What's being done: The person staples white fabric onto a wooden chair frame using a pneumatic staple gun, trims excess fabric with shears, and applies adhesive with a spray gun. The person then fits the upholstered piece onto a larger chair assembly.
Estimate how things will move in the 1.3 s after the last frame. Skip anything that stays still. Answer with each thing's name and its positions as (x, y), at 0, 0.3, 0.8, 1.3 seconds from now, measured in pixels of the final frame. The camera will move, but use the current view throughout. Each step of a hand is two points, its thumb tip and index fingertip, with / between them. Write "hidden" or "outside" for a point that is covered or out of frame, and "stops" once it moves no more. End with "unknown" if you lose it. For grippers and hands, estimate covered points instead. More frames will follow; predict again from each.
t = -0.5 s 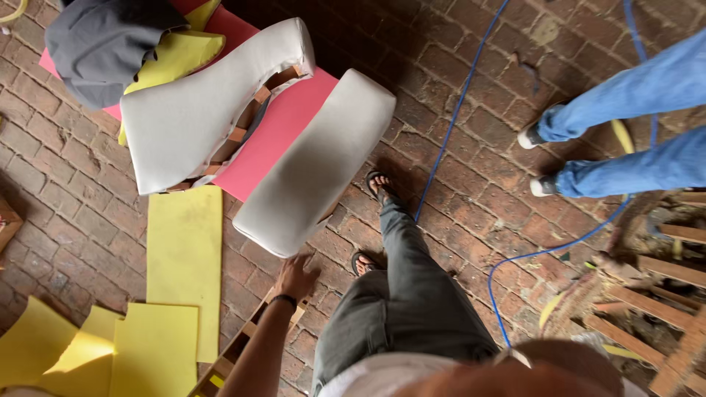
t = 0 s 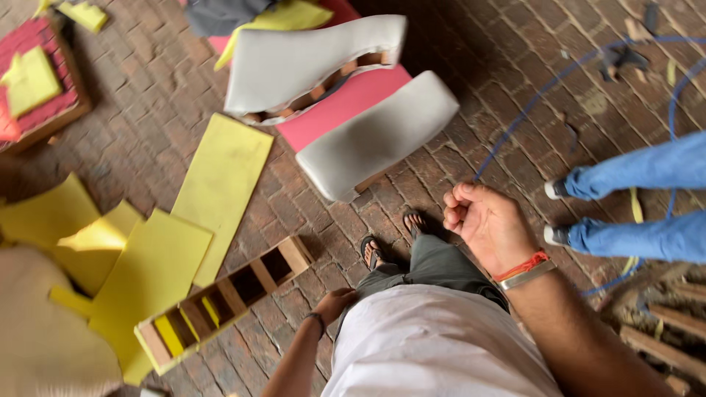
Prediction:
left hand: (361, 290)/(359, 292) (354, 283)/(358, 294) (371, 285)/(372, 289) (365, 300)/(369, 307)
right hand: (470, 186)/(463, 195) (442, 149)/(438, 158) (419, 118)/(419, 129) (402, 123)/(404, 132)

